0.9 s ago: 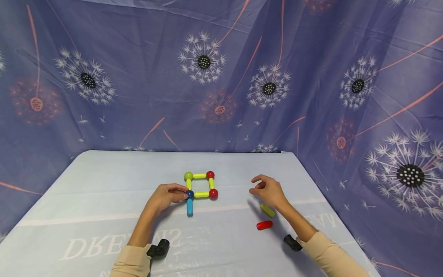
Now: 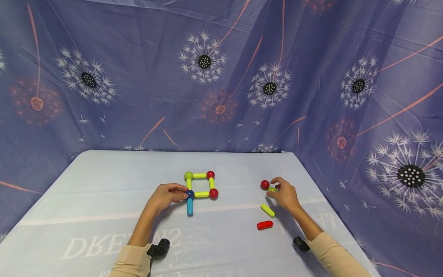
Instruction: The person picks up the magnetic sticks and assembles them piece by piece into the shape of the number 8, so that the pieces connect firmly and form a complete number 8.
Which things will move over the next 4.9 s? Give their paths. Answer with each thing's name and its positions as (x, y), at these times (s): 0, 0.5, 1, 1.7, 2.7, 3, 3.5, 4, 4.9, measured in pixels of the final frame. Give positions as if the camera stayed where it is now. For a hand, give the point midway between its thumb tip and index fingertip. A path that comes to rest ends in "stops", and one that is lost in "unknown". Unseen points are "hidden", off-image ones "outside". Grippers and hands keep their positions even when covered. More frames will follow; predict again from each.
green magnetic ball: (272, 192) (272, 192) (272, 190) (257, 189) (225, 198) (216, 201) (204, 212) (197, 218) (193, 220)
right hand: (271, 190) (272, 193) (271, 191) (255, 190) (221, 199) (213, 204) (202, 215) (194, 223) (190, 224)

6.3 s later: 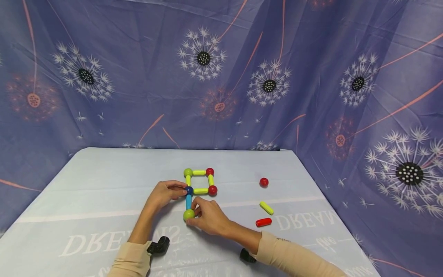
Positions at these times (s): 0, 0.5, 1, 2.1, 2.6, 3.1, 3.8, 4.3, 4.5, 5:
left hand: (185, 190) (184, 187) (184, 186) (188, 204) (188, 207) stops
right hand: (188, 219) (188, 215) (188, 213) (190, 213) (196, 214) (210, 206) (247, 195) (262, 202) (265, 207) (266, 209)

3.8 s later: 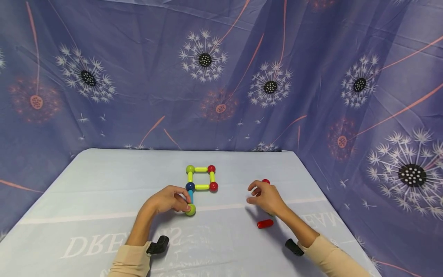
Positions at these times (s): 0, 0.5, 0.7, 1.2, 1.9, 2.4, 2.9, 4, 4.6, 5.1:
yellow-green magnetic stick: (268, 209) (268, 209) (268, 209) (267, 208) (265, 203) (256, 201) (246, 199) (217, 206) (206, 208) (202, 209)
right hand: (248, 197) (263, 204) (266, 208) (267, 210) (265, 206) (256, 203) (247, 202) (216, 209) (204, 211) (200, 211)

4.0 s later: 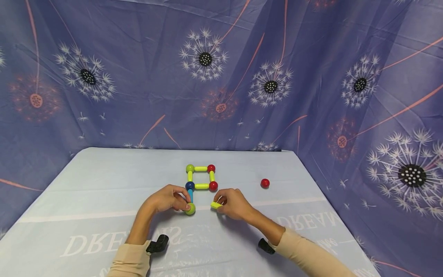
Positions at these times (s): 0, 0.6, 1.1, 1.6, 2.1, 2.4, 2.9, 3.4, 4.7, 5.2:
yellow-green magnetic stick: (217, 205) (206, 208) stops
right hand: (216, 208) (204, 211) (200, 211) unknown

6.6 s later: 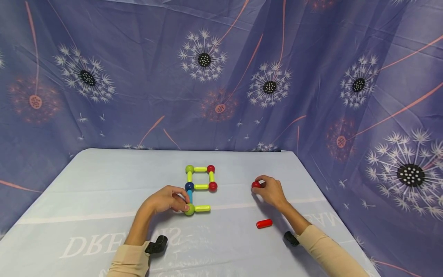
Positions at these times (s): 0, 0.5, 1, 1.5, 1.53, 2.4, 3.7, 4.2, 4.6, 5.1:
red magnetic ball: (256, 185) (242, 192) (230, 200) (222, 204) (222, 204) (217, 207) stops
right hand: (255, 186) (240, 193) (227, 203) (219, 208) (219, 208) (214, 211) (212, 211) (218, 209) (231, 207) (245, 210)

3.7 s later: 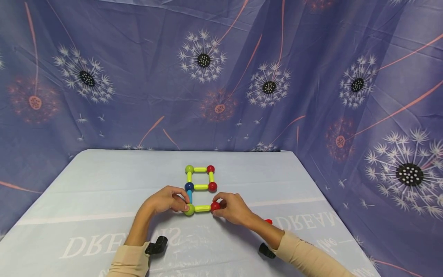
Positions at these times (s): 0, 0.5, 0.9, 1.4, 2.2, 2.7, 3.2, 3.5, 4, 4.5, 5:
red magnetic stick: (269, 222) (269, 222) (269, 222) (269, 222) (261, 223) (261, 223) (259, 222) (255, 217) (243, 202) (232, 195) (225, 192)
right hand: (212, 211) (218, 210) (230, 207) (245, 210) (260, 225) (263, 228) (261, 227) (255, 222) (242, 207) (230, 199) (222, 193)

